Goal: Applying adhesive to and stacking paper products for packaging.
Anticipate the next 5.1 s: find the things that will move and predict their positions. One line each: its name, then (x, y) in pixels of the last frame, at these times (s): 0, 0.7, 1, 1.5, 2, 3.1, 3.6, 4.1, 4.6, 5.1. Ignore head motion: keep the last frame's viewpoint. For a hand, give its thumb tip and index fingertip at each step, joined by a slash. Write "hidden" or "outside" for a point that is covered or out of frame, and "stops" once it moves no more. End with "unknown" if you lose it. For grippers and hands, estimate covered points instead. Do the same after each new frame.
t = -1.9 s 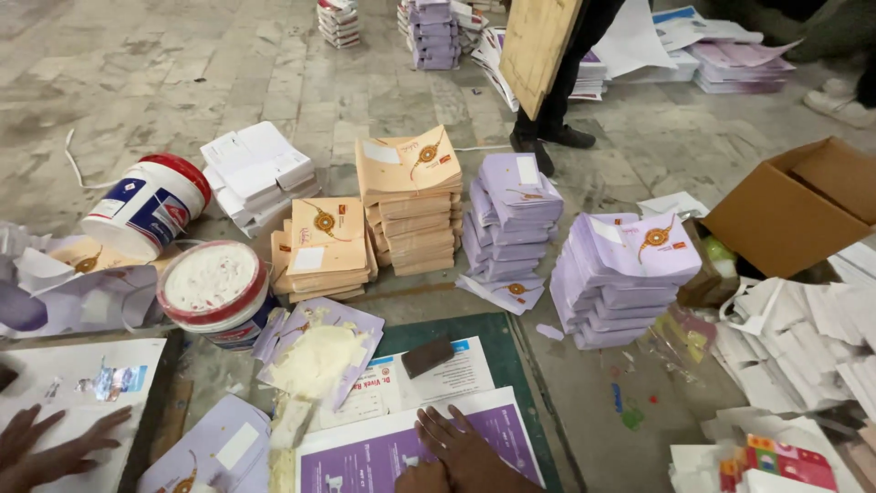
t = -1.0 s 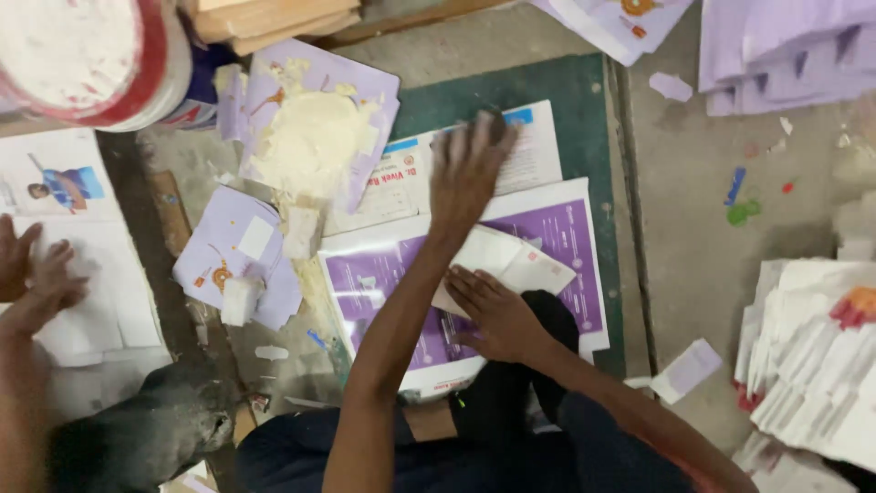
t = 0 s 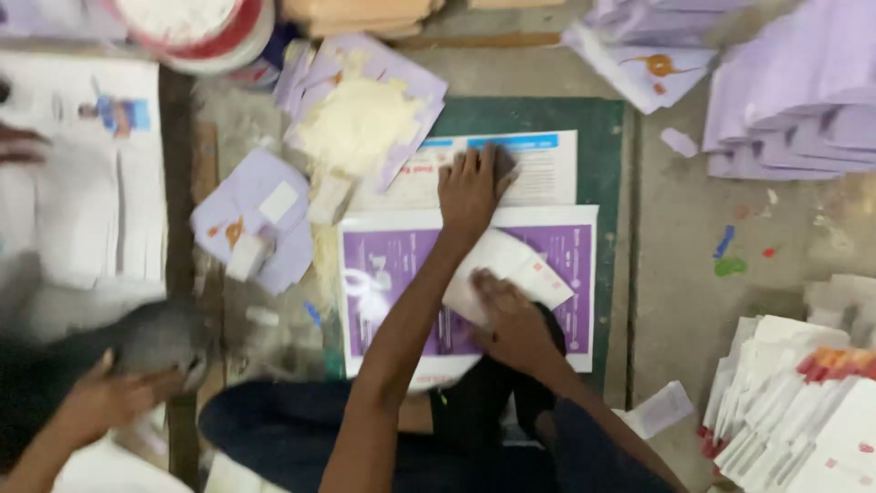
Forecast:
dark brown rectangular block: (495, 162) (473, 121) stops
glue-soaked sponge applicator: (328, 197) (328, 197) (328, 197) (328, 197) (328, 197) (328, 197) (328, 197) (316, 174) (334, 208) (347, 240)
stack of white envelope blanks: (506, 274) (496, 252) (485, 243) (487, 266) (463, 257) (374, 286) (361, 298) (378, 299) (388, 282) (375, 273)
left hand: (504, 175)/(476, 154) (497, 268)/(477, 268) (467, 272)/(454, 268) (444, 253)/(424, 266) (435, 256)/(426, 275) (364, 297)/(364, 301) (403, 296)/(402, 302) (308, 206)/(296, 182) (329, 228)/(320, 203) (330, 267)/(328, 236)
right hand: (467, 333)/(476, 278) (486, 266)/(547, 217) (467, 271)/(519, 208) (446, 257)/(437, 230) (457, 283)/(466, 252) (391, 308)/(383, 269) (404, 281)/(376, 252) (393, 316)/(393, 244) (394, 301)/(399, 242) (386, 280)/(395, 217)

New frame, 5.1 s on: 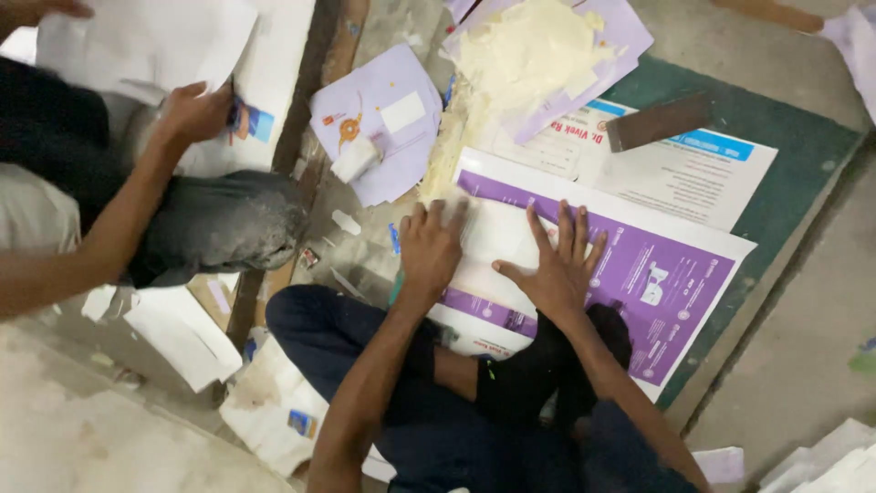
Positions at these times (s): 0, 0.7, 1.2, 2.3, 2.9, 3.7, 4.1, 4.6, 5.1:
glue-soaked sponge applicator: (456, 203) (498, 207) (468, 238) (517, 235) (475, 192) (518, 205) (487, 216) (480, 176) (473, 133)
stack of white envelope blanks: (490, 253) (489, 252) (496, 274) (480, 262) (492, 251) (477, 252) (486, 248) (484, 257) (495, 249)
left hand: (452, 231)/(463, 199) (490, 241)/(498, 205) (465, 262)/(472, 233) (496, 257)/(503, 225) (456, 211)/(455, 187) (498, 218)/(471, 194) (489, 241)/(468, 221) (454, 165)/(434, 147) (454, 325)/(447, 292)
right hand: (497, 264)/(534, 204) (495, 289)/(536, 220) (486, 285)/(542, 215) (494, 282)/(546, 215) (487, 284)/(550, 216) (490, 274)/(553, 208) (487, 272)/(555, 204) (503, 268)/(532, 220) (527, 255)/(553, 225)

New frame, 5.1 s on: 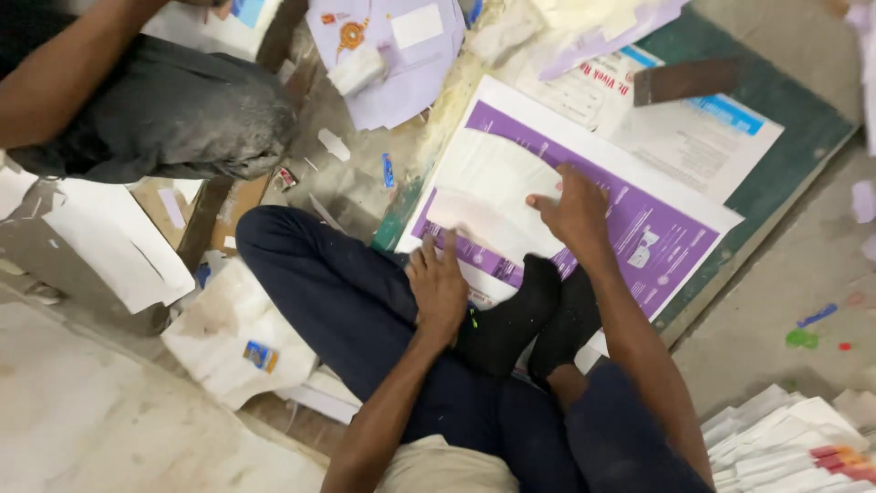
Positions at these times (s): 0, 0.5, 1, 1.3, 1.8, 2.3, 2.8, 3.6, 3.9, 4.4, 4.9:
stack of white envelope blanks: (495, 194) (483, 234) (482, 230) (493, 251) (549, 274) (548, 252) (536, 257) (556, 248) (554, 259) stops
left hand: (445, 268)/(443, 233) (469, 281)/(474, 259) (476, 286)/(477, 261) (477, 283)/(451, 254) (515, 287)/(515, 283) (512, 297)/(493, 301) (515, 226)/(527, 221) (521, 228)/(525, 220) (560, 292)/(554, 286) (527, 230)/(525, 215) (530, 248)/(524, 227)
right hand: (529, 203)/(558, 176) (678, 240)/(738, 209) (503, 232)/(513, 197) (511, 273)/(524, 232) (573, 300)/(578, 277) (590, 271)/(593, 244) (580, 297)/(570, 261) (603, 273)/(617, 252) (591, 259)/(594, 252) (586, 256)/(608, 243) (586, 261)/(605, 250)

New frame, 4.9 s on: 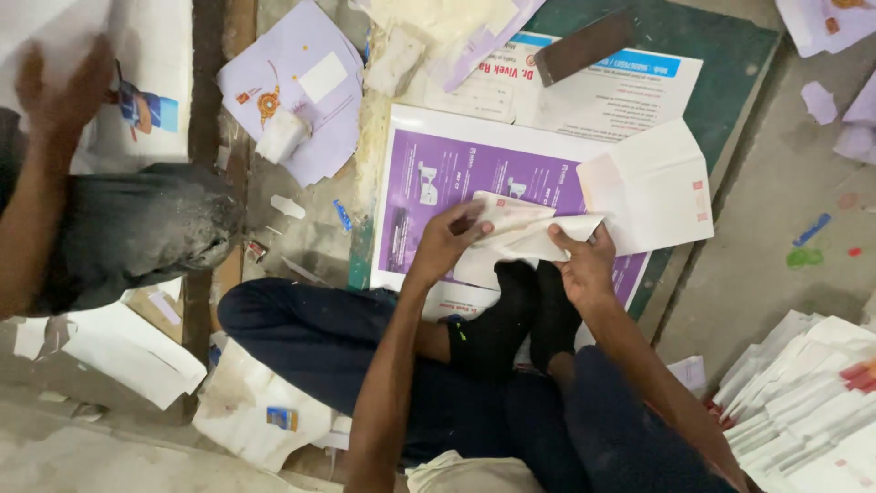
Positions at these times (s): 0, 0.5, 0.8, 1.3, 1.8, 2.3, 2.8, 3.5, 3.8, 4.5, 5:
left hand: (489, 237)/(479, 217) (493, 246)/(493, 223) (484, 221)/(485, 227) (500, 246)/(503, 232) (487, 235)/(482, 226) (490, 241)/(483, 224) (501, 244)/(489, 224) (498, 243)/(489, 224) (498, 244)/(489, 219) (504, 248)/(495, 227) (507, 249)/(499, 222)

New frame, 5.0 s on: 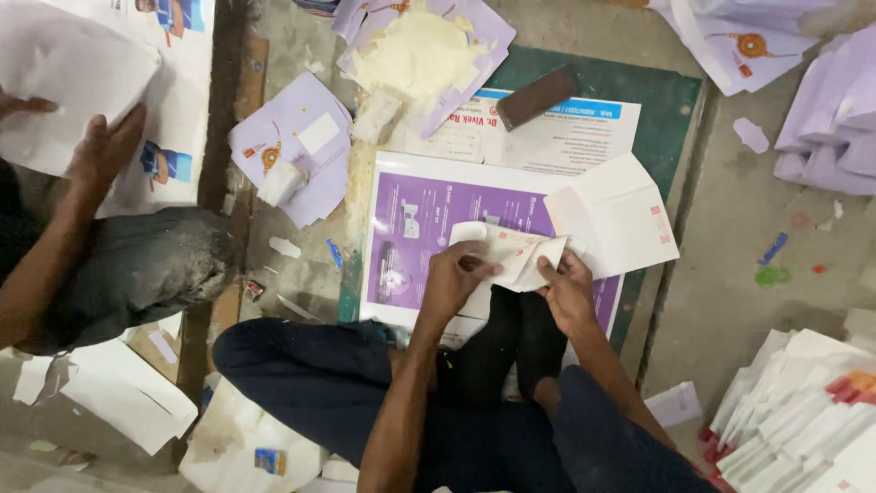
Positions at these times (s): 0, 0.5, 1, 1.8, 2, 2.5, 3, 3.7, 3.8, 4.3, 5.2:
left hand: (489, 262)/(481, 237) (495, 262)/(483, 235) (499, 266)/(484, 236) (506, 261)/(494, 239) (516, 270)/(510, 256) (500, 258)/(491, 236) (501, 256)/(492, 231) (502, 252)/(492, 231) (509, 258)/(496, 231) (510, 259)/(499, 230) (517, 257)/(508, 228)

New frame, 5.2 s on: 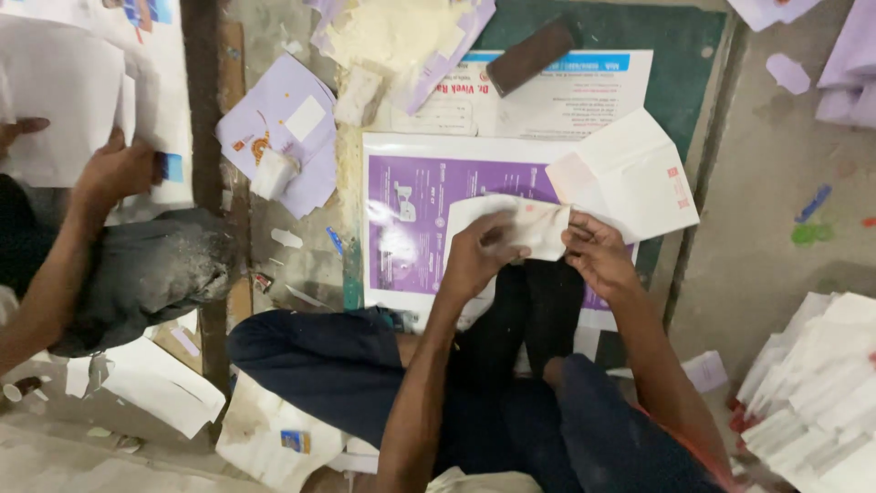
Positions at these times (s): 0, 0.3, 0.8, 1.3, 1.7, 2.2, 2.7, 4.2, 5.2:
stack of white envelope blanks: (509, 229) (507, 222) (508, 220) (515, 219) (513, 217) (514, 216) (515, 217) (487, 218) (477, 229)
left hand: (515, 240)/(505, 208) (525, 241)/(510, 209) (536, 244)/(523, 236) (522, 238)/(514, 212) (532, 248)/(514, 206) (529, 238)/(518, 205) (538, 236)/(522, 209) (505, 234)/(504, 212) (440, 235)/(436, 188)
right hand: (564, 230)/(559, 214) (564, 230)/(560, 212) (566, 225)/(561, 209) (569, 228)/(566, 212) (571, 229)/(563, 213) (573, 231)/(566, 212) (575, 228)/(564, 209) (519, 212)/(535, 173) (484, 238)/(506, 184)

